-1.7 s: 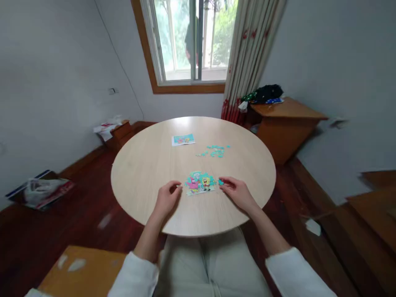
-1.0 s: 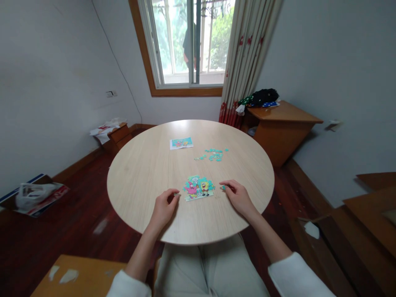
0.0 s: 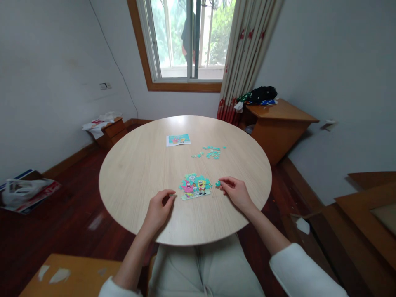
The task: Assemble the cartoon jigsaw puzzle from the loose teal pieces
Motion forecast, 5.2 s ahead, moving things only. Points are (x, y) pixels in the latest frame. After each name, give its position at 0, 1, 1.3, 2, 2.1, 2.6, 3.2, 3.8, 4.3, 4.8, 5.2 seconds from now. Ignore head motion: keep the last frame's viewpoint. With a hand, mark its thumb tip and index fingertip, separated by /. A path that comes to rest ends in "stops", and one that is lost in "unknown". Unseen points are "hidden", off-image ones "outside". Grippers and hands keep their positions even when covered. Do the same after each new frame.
left hand: (174, 196)/(175, 195) (175, 197)/(176, 195) (175, 197)/(176, 195) (179, 202)/(184, 203) (180, 203)/(184, 203) (180, 203)/(184, 203) (179, 203)/(183, 203) (179, 203)/(183, 203) (179, 203)/(183, 202) (173, 195)/(172, 192) (171, 194)/(172, 193)
right hand: (219, 181)/(218, 182) (216, 181)/(210, 183) (215, 181)/(209, 182) (214, 181)/(209, 181) (214, 182)/(209, 182) (214, 183)/(209, 183) (222, 181)/(214, 183) (222, 182)/(218, 188) stops

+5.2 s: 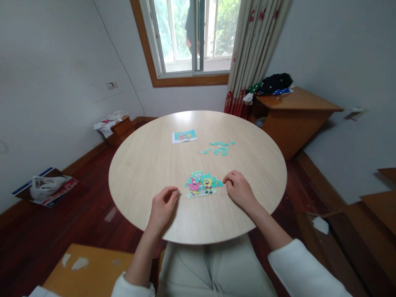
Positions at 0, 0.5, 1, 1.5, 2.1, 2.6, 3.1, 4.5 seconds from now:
pale green jigsaw piece: (177, 192) (175, 191) (178, 193) (179, 193) (207, 196) (239, 172) (246, 165) hidden
left hand: (178, 192)/(178, 191) (178, 193)/(177, 189) (178, 193)/(173, 194) (180, 194)/(179, 197) (206, 196)/(209, 200) (183, 194)/(187, 192) (149, 188)/(150, 183) (147, 173)/(144, 168)
right hand: (229, 181)/(225, 185) (229, 181)/(224, 185) (228, 181)/(224, 185) (228, 180)/(223, 183) (207, 195)/(203, 195) (240, 170)/(236, 171) (247, 164)/(243, 165) (225, 151)/(225, 146)

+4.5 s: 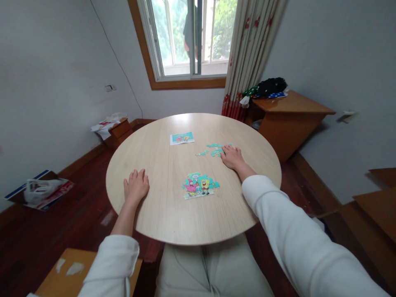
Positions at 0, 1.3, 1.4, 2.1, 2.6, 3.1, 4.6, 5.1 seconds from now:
teal jigsaw piece: hidden (222, 159) (221, 161) (220, 163) (216, 161) (201, 168) (186, 182) (185, 182)
left hand: (145, 175)/(142, 170) (144, 176)/(143, 172) (144, 176)/(143, 172) (144, 176)/(144, 172) (148, 177)/(149, 173) (158, 177)/(160, 178) (187, 187)/(187, 181) (183, 185)/(183, 181)
right hand: (222, 153)/(221, 148) (223, 160)/(220, 162) (223, 163)/(219, 164) (221, 163)/(220, 165) (218, 160)/(217, 164) (203, 170)/(199, 169) (191, 184)/(187, 182) (192, 182)/(188, 178)

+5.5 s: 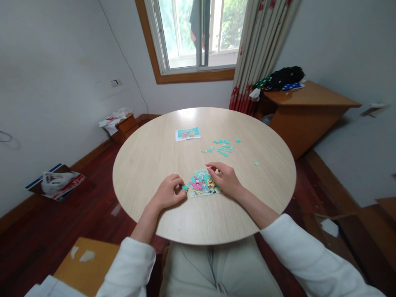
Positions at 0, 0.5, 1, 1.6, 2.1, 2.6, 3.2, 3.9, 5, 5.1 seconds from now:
left hand: (184, 190)/(183, 191) (183, 189)/(184, 188) (182, 188)/(183, 185) (178, 190)/(183, 190) (182, 192)/(184, 190) (168, 177)/(162, 186) (171, 178)/(165, 186) stops
right hand: (210, 170)/(205, 167) (210, 169)/(206, 167) (213, 167)/(208, 166) (213, 167)/(209, 166) (217, 165)/(212, 164) (236, 155)/(231, 152) (233, 162)/(226, 159) (233, 156)/(230, 149) (229, 152)/(225, 151) (229, 152)/(225, 151)

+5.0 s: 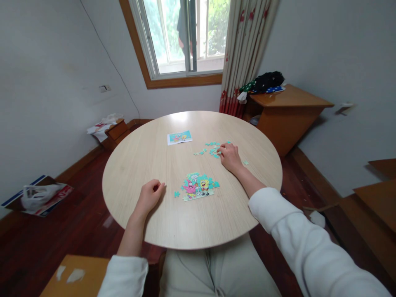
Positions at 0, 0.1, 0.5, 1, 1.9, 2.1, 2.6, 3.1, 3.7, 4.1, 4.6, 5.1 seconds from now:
right hand: (220, 154)/(216, 153) (220, 153)/(216, 153) (221, 153)/(217, 153) (223, 153)/(218, 153) (226, 152)/(221, 148) (226, 152)/(221, 148) (210, 148)/(208, 144) (210, 149)/(209, 151) stops

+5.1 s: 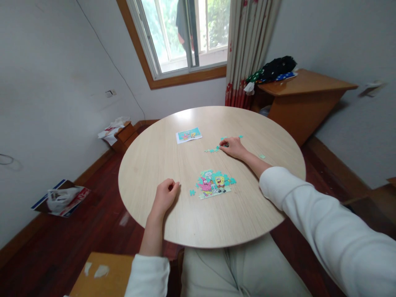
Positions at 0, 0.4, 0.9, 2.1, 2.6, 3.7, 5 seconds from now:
teal jigsaw piece: (223, 145) (222, 142) (218, 148) (199, 188) stops
right hand: (220, 147)/(220, 146) (221, 145)/(219, 141) (217, 149)/(216, 147) (198, 189)/(199, 190) (198, 190)/(199, 191) (198, 190)/(200, 190) (227, 150)/(228, 145)

